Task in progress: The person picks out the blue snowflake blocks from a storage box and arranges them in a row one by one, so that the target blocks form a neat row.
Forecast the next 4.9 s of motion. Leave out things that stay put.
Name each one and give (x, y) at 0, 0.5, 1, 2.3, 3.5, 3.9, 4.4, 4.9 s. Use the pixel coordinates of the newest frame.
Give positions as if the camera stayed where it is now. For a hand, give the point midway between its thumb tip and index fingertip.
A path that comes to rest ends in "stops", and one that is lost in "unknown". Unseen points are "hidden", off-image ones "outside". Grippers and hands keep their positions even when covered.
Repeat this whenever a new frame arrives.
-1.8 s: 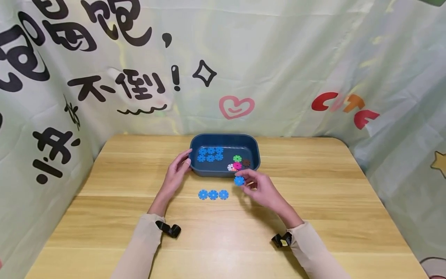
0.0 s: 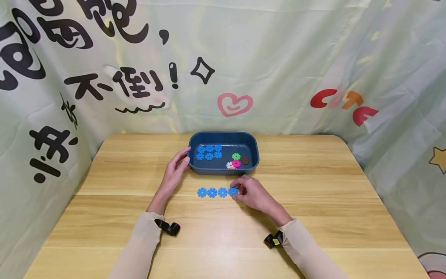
right hand: (236, 195) (236, 195) (235, 195) (226, 155) (219, 156) (220, 158) (221, 153) (225, 150)

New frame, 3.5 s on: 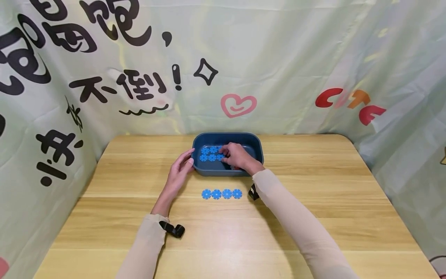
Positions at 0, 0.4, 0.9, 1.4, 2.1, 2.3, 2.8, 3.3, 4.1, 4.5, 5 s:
blue snowflake block: (221, 157) (221, 159) (223, 155) (227, 154) (230, 153) (233, 154) (240, 158) (247, 166) (249, 179) (249, 183) (249, 188)
right hand: (223, 157) (224, 159) (225, 154) (229, 151) (232, 151) (235, 152) (242, 158) (250, 167) (251, 180) (252, 186) (252, 190)

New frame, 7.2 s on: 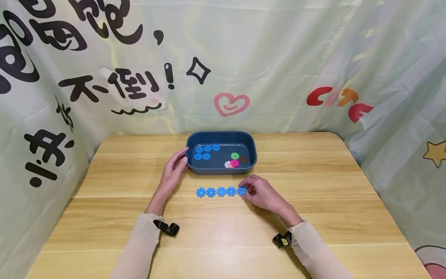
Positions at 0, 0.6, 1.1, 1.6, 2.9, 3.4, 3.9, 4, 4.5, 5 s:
right hand: (245, 193) (245, 194) (245, 191) (238, 178) (223, 143) (220, 145) (217, 150) stops

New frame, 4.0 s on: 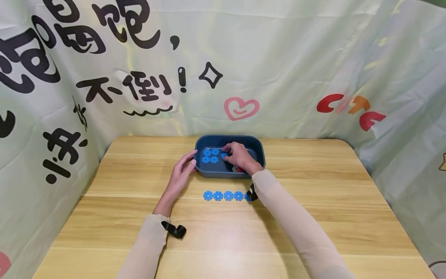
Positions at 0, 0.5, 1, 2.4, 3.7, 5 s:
blue snowflake block: (224, 155) (225, 156) (225, 155) (231, 153) (241, 165) (255, 184)
right hand: (226, 155) (226, 156) (227, 156) (233, 152) (243, 166) (257, 186)

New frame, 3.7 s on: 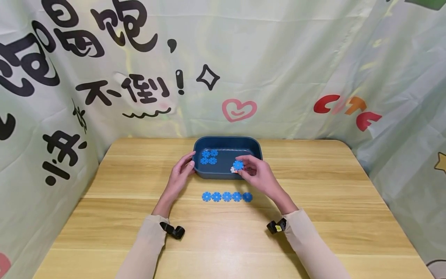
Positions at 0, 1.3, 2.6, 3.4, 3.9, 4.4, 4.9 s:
blue snowflake block: (238, 165) (253, 184) (257, 195) stops
right hand: (240, 167) (255, 187) (261, 198) (260, 199) (259, 198) (251, 191) (238, 171)

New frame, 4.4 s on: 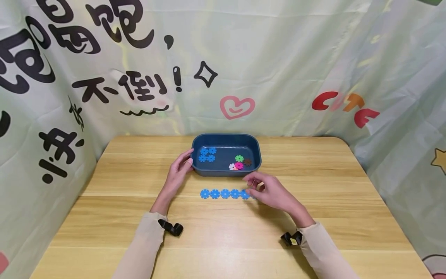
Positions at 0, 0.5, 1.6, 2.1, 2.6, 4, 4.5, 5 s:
blue snowflake block: (211, 158) (211, 158) (211, 158) (211, 158) (210, 158) (218, 153) (220, 155) (224, 159)
right hand: (249, 188) (236, 169) (219, 155) (215, 157) (212, 158) (220, 152) (223, 153) (227, 157)

